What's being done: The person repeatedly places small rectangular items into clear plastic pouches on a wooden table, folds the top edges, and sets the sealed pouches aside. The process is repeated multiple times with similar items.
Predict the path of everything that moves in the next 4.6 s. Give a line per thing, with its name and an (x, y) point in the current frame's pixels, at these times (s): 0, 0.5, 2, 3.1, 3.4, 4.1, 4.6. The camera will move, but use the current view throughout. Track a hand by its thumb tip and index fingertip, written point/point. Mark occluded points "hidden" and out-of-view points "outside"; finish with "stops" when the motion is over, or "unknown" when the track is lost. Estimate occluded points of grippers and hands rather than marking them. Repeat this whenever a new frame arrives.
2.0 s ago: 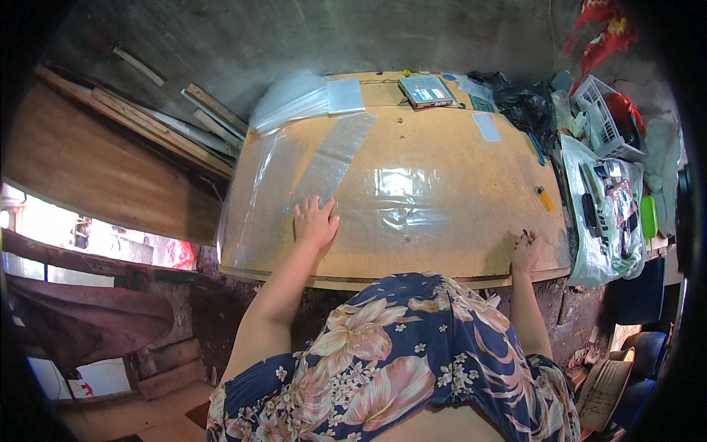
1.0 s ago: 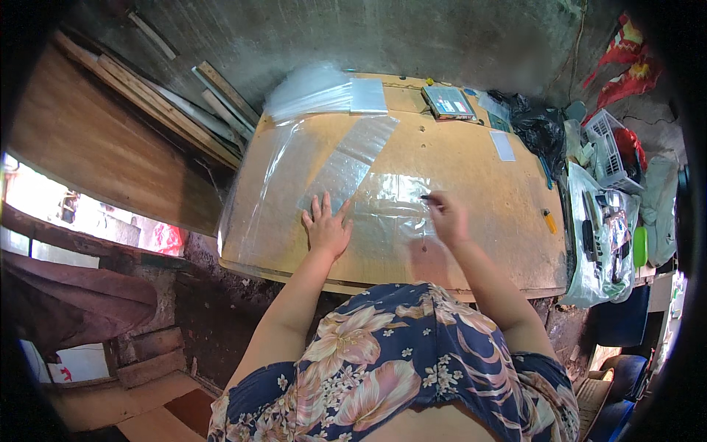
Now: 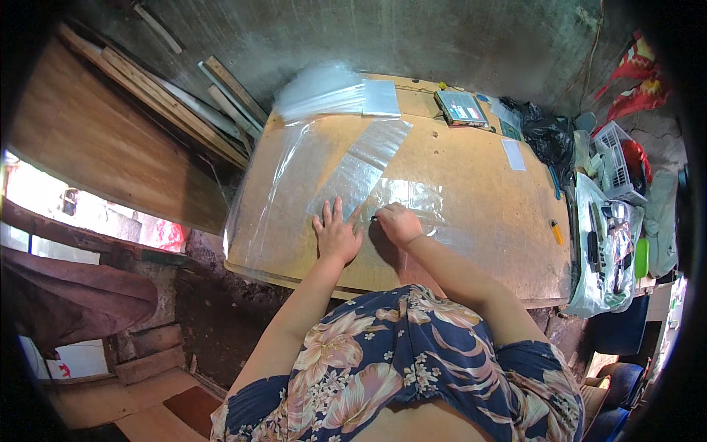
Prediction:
small black blade tool: (374, 217) (487, 214) hidden hidden hidden hidden hidden
clear plastic sheet: (423, 218) (423, 218) (447, 225) (306, 214) (249, 173) (287, 185) (285, 190)
stack of long clear plastic sleeves: (362, 166) (362, 166) (362, 166) (362, 166) (362, 166) (378, 170) (391, 204)
right hand: (381, 219)/(381, 219) (488, 217)/(488, 213) (458, 263)/(459, 243) (363, 176)/(356, 174) (293, 114)/(289, 110) (366, 226)/(358, 217) (364, 226)/(355, 217)

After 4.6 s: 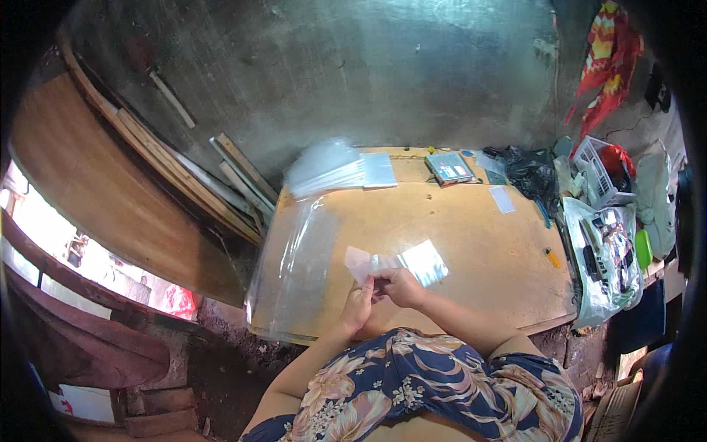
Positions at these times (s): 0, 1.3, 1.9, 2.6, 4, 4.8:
clear plastic sheet: (398, 265) (487, 246) (455, 280) (445, 272) (451, 272) (452, 269)
stack of long clear plastic sleeves: (398, 264) (380, 216) stops
left hand: (368, 278)/(380, 277) (475, 252)/(475, 255) (426, 282)/(420, 279) (408, 316)/(416, 285) (477, 295)/(479, 281) (466, 307)/(472, 286)
right hand: (376, 285)/(368, 279) (551, 238)/(549, 240) (503, 304)/(511, 297) (481, 259)/(484, 245) (493, 283)/(494, 291) (498, 295)/(497, 285)

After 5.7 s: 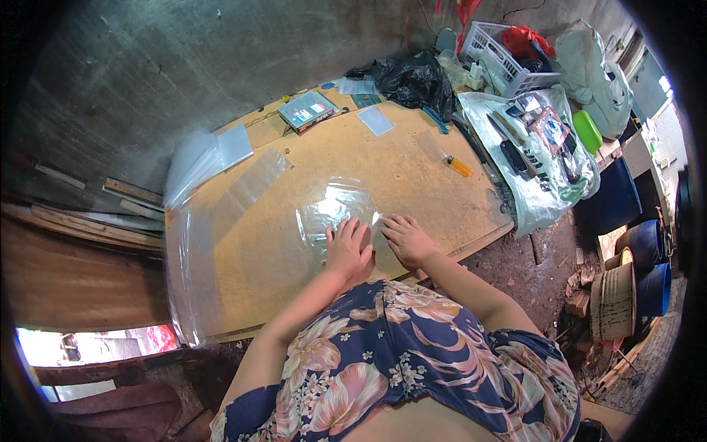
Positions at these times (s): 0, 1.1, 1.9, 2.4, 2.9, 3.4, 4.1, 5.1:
small black blade tool: hidden (502, 208) (389, 223) (379, 227) (423, 205) (439, 207) (448, 202) (288, 245)
clear plastic sheet: (345, 217) (345, 217) (345, 217) (345, 217) (345, 217) (356, 217) (338, 235) (341, 228)
left hand: (368, 247)/(364, 224) (372, 239)/(367, 222) (373, 239)/(369, 221) (373, 239)/(369, 221) (372, 240)/(368, 222) (336, 192)/(330, 188) (242, 273)/(248, 263) (250, 274)/(246, 257)
right hand: (390, 243)/(385, 230) (494, 209)/(500, 207) (398, 222)/(399, 219) (382, 229)/(387, 228) (425, 210)/(427, 210) (442, 210)/(444, 211) (450, 205)/(451, 205) (293, 246)/(295, 243)

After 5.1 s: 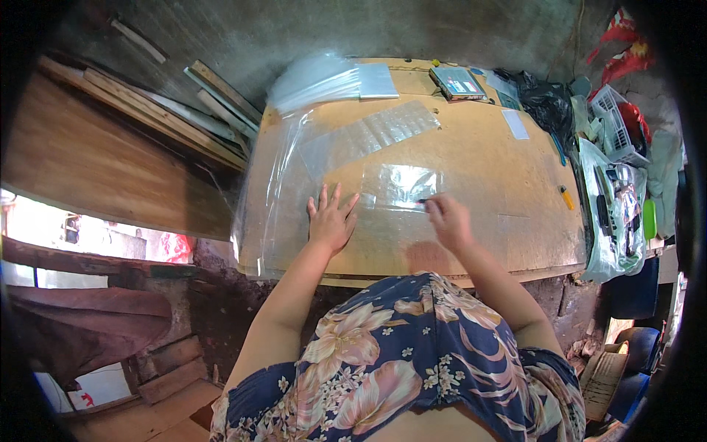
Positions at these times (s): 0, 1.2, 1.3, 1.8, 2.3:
small black blade tool: (423, 201) (368, 202) (371, 194) (550, 224) hidden
left hand: (354, 217)/(355, 196) (353, 218)/(354, 198) (352, 217)/(354, 196) (353, 227)/(358, 205) (407, 254)/(410, 239)
right hand: (429, 204)/(430, 202) (376, 202)/(379, 200) (380, 197)/(382, 196) (552, 226)/(552, 226) (580, 256)/(581, 256)

